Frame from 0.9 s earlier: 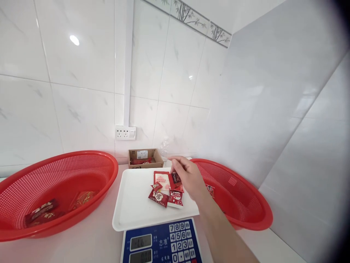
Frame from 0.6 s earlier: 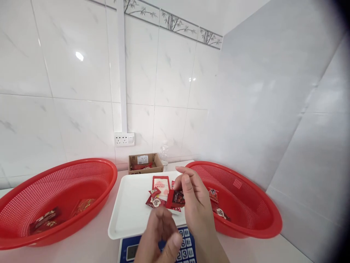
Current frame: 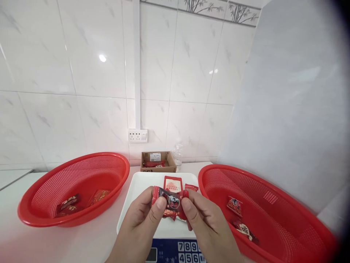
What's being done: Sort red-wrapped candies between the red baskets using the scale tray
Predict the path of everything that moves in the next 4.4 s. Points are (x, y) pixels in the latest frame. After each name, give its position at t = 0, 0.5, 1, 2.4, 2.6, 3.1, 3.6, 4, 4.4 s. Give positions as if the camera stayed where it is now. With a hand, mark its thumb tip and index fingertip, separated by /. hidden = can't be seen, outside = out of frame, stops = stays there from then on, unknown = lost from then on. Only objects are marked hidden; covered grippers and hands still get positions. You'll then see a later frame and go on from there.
dark red and black candy packet: (171, 200) (174, 207) (178, 204) (173, 215) (173, 216) (172, 206) (175, 209) (183, 209) (184, 212)
left hand: (166, 195)/(174, 196) (177, 207)/(180, 210) (175, 207)/(181, 204) (169, 202)/(170, 221) (170, 202)/(166, 221) (169, 198)/(171, 204) (177, 203)/(176, 211) (185, 214)/(176, 227) (187, 220)/(182, 232)
right hand: (180, 194)/(182, 218) (187, 193)/(185, 204) (183, 200)/(177, 204) (178, 203)/(180, 218) (178, 202)/(183, 220) (172, 206)/(175, 219) (179, 198)/(182, 215) (181, 198)/(177, 199) (186, 193)/(182, 207)

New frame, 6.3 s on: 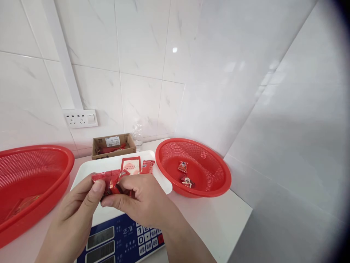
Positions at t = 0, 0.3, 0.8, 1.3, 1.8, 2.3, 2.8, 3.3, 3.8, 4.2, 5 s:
dark red and black candy packet: (109, 183) (112, 183) (120, 171) (120, 177) (124, 180) (118, 177) (119, 187) (121, 190) (121, 188) (121, 188) (115, 193)
right hand: (98, 204)/(123, 207) (102, 199)/(126, 203) (121, 173)/(130, 188) (128, 165)/(140, 182) (127, 166)/(130, 180) (131, 163)/(128, 162) (126, 168)/(135, 187) (124, 172)/(132, 188) (126, 168)/(130, 186) (125, 170)/(135, 188) (116, 182)/(124, 192)

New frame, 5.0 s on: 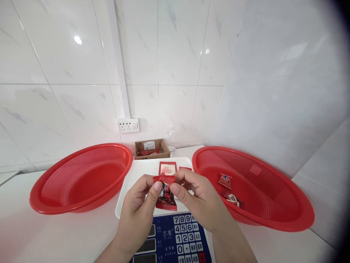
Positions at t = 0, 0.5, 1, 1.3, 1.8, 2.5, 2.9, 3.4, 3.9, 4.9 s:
dark red and black candy packet: (166, 192) (164, 192) (171, 185) (166, 186) (166, 190) (171, 188) (170, 187) (169, 184) (172, 188) (165, 187)
left hand: (161, 179)/(159, 196) (159, 180)/(157, 194) (169, 185)/(168, 188) (169, 188)/(173, 182) (170, 192)/(175, 192) (165, 189)/(168, 195) (162, 182)/(163, 194) (160, 178)/(161, 192) (166, 195)/(172, 219) (159, 182)/(161, 206)
right hand: (168, 182)/(173, 193) (169, 180)/(174, 194) (172, 175)/(173, 183) (169, 182)/(170, 181) (172, 183)/(173, 187) (177, 174)/(176, 184) (178, 168)/(176, 180) (175, 170)/(184, 192) (181, 171)/(181, 193) (168, 181)/(168, 202)

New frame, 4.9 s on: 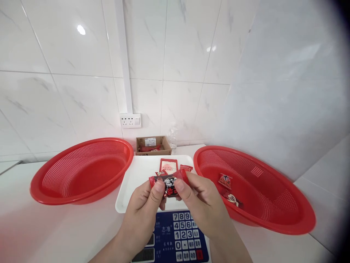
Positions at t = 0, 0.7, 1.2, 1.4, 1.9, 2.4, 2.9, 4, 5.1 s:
dark red and black candy packet: (169, 184) (174, 190) (171, 190) (170, 190) (162, 182) (160, 186) (162, 189) (171, 197) (171, 207)
left hand: (162, 179)/(163, 203) (170, 183)/(172, 182) (166, 182)/(167, 184) (166, 181)/(166, 184) (154, 176)/(154, 175) (160, 177)/(163, 177) (156, 176)/(160, 181) (172, 200)/(173, 190) (174, 215)/(176, 206)
right hand: (173, 178)/(171, 200) (178, 176)/(179, 187) (174, 177)/(184, 192) (175, 178)/(179, 189) (167, 185)/(167, 185) (165, 187)/(175, 201) (160, 196)/(178, 213) (177, 200)/(175, 196) (178, 211)/(180, 210)

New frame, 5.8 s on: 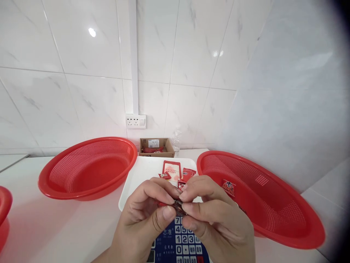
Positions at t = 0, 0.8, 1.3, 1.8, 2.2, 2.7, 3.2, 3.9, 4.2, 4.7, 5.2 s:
dark red and black candy packet: (178, 207) (175, 202) (167, 199) (164, 194) (168, 189) (176, 179) (181, 188) (184, 193) (173, 192) (173, 190) (169, 186)
left hand: (171, 206)/(172, 205) (168, 202)/(170, 202) (155, 183)/(164, 190) (155, 173)/(160, 180) (165, 173)/(164, 178) (177, 183)/(175, 191) (178, 189)/(176, 203) (179, 193)/(180, 210) (183, 194)/(184, 185) (175, 190)/(180, 190) (169, 181)/(170, 185)
right hand: (185, 219)/(185, 221) (180, 209)/(183, 216) (177, 202)/(177, 204) (175, 190)/(178, 201) (172, 182)/(171, 186) (179, 172)/(177, 175) (187, 170)/(182, 180) (191, 173)/(188, 186) (181, 178)/(182, 190) (181, 182)/(180, 192) (171, 182)/(172, 183)

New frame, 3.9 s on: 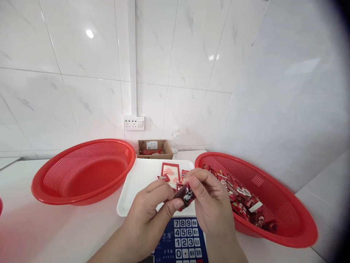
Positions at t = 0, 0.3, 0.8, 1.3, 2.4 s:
dark red and black candy packet: (185, 196) (174, 194) (173, 193) (170, 189) (240, 162)
left hand: (180, 196)/(180, 213) (183, 197)/(184, 187) (176, 193)/(181, 193) (169, 184)/(170, 188) (171, 198)/(173, 183)
right hand: (191, 176)/(188, 188) (182, 181)/(182, 193) (182, 185)/(181, 195) (172, 185)/(172, 186) (252, 161)/(251, 156)

